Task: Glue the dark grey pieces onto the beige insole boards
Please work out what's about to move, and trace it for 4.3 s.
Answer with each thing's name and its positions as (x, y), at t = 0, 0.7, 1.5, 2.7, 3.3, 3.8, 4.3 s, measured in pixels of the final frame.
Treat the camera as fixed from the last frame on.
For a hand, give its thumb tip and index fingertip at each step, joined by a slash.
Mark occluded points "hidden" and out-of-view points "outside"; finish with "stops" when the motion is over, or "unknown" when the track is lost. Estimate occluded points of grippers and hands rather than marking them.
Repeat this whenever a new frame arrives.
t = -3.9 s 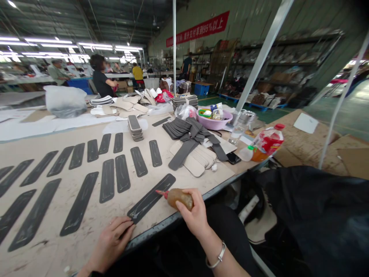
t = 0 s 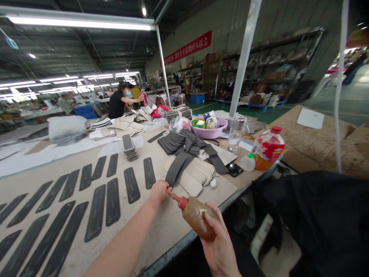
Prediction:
glue squeeze bottle with red nozzle: (197, 215) (194, 217) (156, 250) (186, 222) (146, 261) (177, 240) (171, 240)
dark grey strip: (176, 168) (171, 170) (148, 234) stops
left hand: (171, 188)/(168, 190) (163, 190)/(163, 195) (116, 275)/(123, 265) (117, 273)/(125, 266) (119, 273)/(127, 269) (118, 272)/(126, 267) (118, 272)/(125, 265)
right hand: (207, 215)/(209, 207) (202, 216)/(205, 208) (158, 256)/(166, 236) (186, 224)/(190, 216) (151, 267)/(152, 253) (180, 240)/(183, 230) (175, 244)/(177, 232)

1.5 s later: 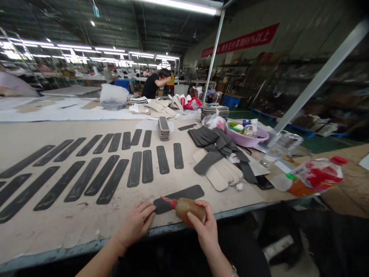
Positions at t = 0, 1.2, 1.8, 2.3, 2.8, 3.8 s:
glue squeeze bottle with red nozzle: (189, 210) (216, 202) (181, 214) (206, 211) (203, 209) (216, 203)
right hand: (191, 214)/(197, 205) (216, 203)/(221, 199) (183, 219)/(186, 210) (209, 213)/(212, 206) (205, 213)/(209, 205) (219, 205)/(224, 202)

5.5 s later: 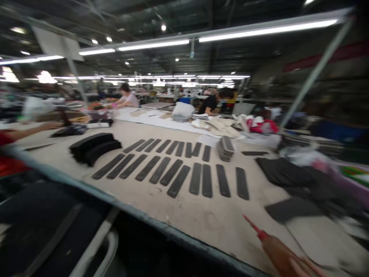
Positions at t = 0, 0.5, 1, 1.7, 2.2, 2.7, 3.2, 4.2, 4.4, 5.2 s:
glue squeeze bottle with red nozzle: hidden hidden hidden (345, 276) (343, 273) (318, 267) (256, 243) (299, 244) (282, 246) (271, 252)
dark grey strip: (291, 209) (291, 209) (291, 209) (299, 199) (304, 198) (247, 216) stops

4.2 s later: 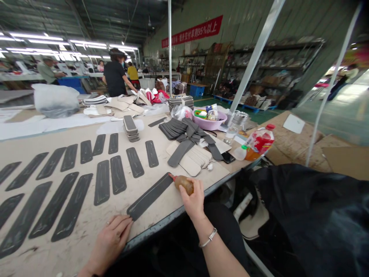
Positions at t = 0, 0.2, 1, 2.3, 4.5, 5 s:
glue squeeze bottle with red nozzle: (183, 185) (175, 196) (170, 208) (182, 186) hidden (175, 201)
right hand: (184, 186)/(187, 181) (176, 198)/(180, 190) (173, 211)/(174, 202) (182, 188)/(185, 182) unknown

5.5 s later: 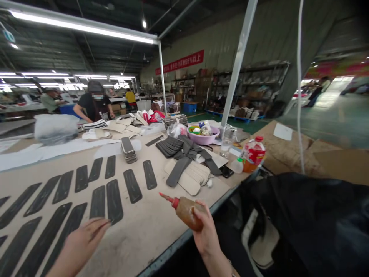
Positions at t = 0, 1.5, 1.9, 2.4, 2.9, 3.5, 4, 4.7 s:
glue squeeze bottle with red nozzle: (188, 212) (189, 218) (190, 217) (198, 210) (199, 212) (196, 211) (172, 231) (163, 232)
dark grey strip: (178, 171) (178, 171) (178, 171) (179, 169) (182, 170) (168, 176) (154, 218) (154, 219)
small dark square piece: hidden (124, 244) (150, 269) stops
left hand: (124, 215)/(124, 216) (120, 255)/(123, 250) outside/(149, 276) (175, 185)/(173, 183) (178, 183)/(176, 181) (157, 187)/(158, 191) (127, 258)/(133, 251) (128, 258)/(135, 252)
right hand: (196, 210)/(198, 204) (196, 215)/(198, 207) (198, 213)/(199, 206) (207, 208)/(207, 202) (207, 208)/(208, 204) (204, 209)/(205, 203) (174, 234)/(179, 220) (165, 235)/(166, 225)

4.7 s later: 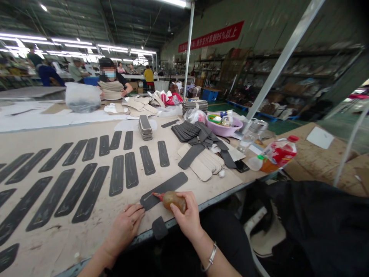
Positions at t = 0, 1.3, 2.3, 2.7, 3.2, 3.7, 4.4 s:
glue squeeze bottle with red nozzle: (173, 202) (169, 209) (182, 197) (198, 186) (201, 186) (204, 190) (203, 196)
dark grey strip: (164, 190) (165, 189) (168, 188) (168, 188) (169, 188) (169, 190) (44, 248)
left hand: (141, 214)/(146, 211) (144, 210)/(147, 211) (145, 209)/(145, 208) (145, 208)/(146, 208) (146, 207)/(147, 206) (139, 201)/(141, 207) outside
right hand: (175, 205)/(177, 197) (172, 212)/(174, 202) (185, 200)/(188, 193) (199, 189)/(202, 183) (202, 188)/(205, 183) (209, 189)/(213, 185) (210, 193)/(211, 190)

